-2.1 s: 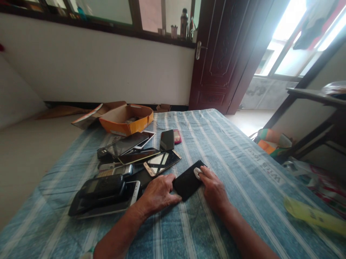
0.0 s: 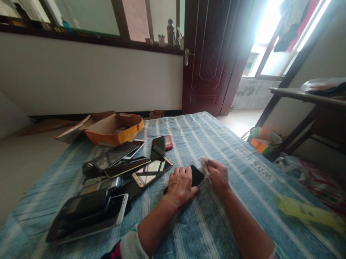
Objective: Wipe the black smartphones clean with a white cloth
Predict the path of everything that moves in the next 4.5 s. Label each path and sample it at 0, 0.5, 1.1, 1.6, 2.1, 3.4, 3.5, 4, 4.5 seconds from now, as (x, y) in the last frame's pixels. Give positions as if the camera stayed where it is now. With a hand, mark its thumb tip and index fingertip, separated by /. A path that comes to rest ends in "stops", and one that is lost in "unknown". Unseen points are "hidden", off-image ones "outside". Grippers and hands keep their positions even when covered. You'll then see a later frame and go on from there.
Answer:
black smartphone: (185, 181) (184, 177) (183, 183) (185, 181) (189, 181) (182, 182) (184, 182) (189, 188) (189, 182)
white cloth: (205, 165) (202, 165) (201, 172) (202, 170) (205, 170) (198, 169) (198, 172) (204, 170) (202, 175)
left hand: (197, 188)/(190, 174) (195, 182)/(189, 161) (193, 186)/(191, 163) (193, 183)/(189, 161) (193, 187)/(194, 162) (191, 176)/(181, 155) (192, 177)/(183, 156) (197, 189)/(189, 158) (199, 184)/(187, 155)
right hand: (206, 164)/(202, 159) (202, 163)/(198, 159) (197, 166)/(195, 164) (198, 164)/(197, 166) (201, 164)/(199, 165) (194, 167)/(189, 165) (195, 167)/(190, 164) (201, 164)/(195, 165) (197, 163)/(191, 170)

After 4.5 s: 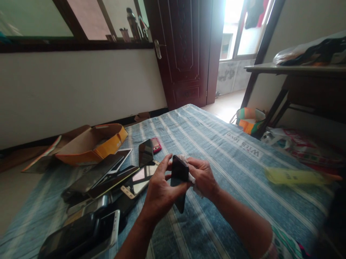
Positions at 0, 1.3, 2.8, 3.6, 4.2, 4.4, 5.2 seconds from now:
black smartphone: (180, 183) (176, 183) (185, 194) (180, 191) (180, 188) (181, 189) (171, 180)
white cloth: (190, 173) (186, 172) (188, 168) (182, 174) (187, 175) (187, 174) (183, 186)
left hand: (189, 182)/(173, 155) (185, 177)/(170, 157) (191, 191)/(183, 159) (182, 179)/(172, 158) (185, 179)/(175, 160) (187, 180)/(176, 161) (174, 165)/(160, 156)
right hand: (182, 162)/(179, 170) (182, 165)/(179, 169) (187, 160)/(176, 163) (179, 169)/(171, 162) (181, 166)/(176, 164) (182, 164)/(177, 162) (177, 180)/(173, 185)

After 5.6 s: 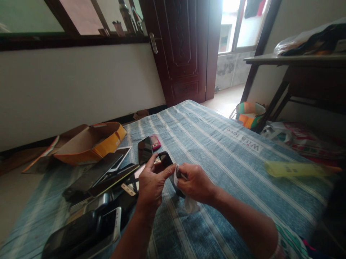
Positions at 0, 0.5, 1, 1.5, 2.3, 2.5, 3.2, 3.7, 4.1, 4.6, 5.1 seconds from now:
black smartphone: (172, 176) (181, 168) (183, 179) (186, 177) (181, 179) (182, 179) (182, 180) (182, 180) (183, 179) (180, 173) (181, 175)
white cloth: (183, 187) (191, 172) (188, 177) (172, 178) (191, 165) (194, 161) (185, 172) (197, 163) (200, 165) (195, 159) (173, 178)
left hand: (176, 163)/(161, 153) (176, 167)/(170, 160) (173, 180)/(175, 175) (169, 185)/(172, 187) (168, 184)/(171, 185) (168, 184)/(171, 186) (170, 186)/(173, 185) (170, 186)/(173, 186) (172, 186)/(174, 184) (170, 181)/(171, 178) (168, 182)/(171, 182)
right hand: (180, 179)/(181, 184) (193, 170)/(194, 176) (196, 176)/(193, 180) (176, 180)/(171, 181) (193, 164)/(186, 165) (195, 162)/(189, 163) (188, 171)/(182, 172) (197, 163)/(192, 164) (197, 163)/(196, 164) (191, 158)/(190, 158) (169, 179)/(175, 176)

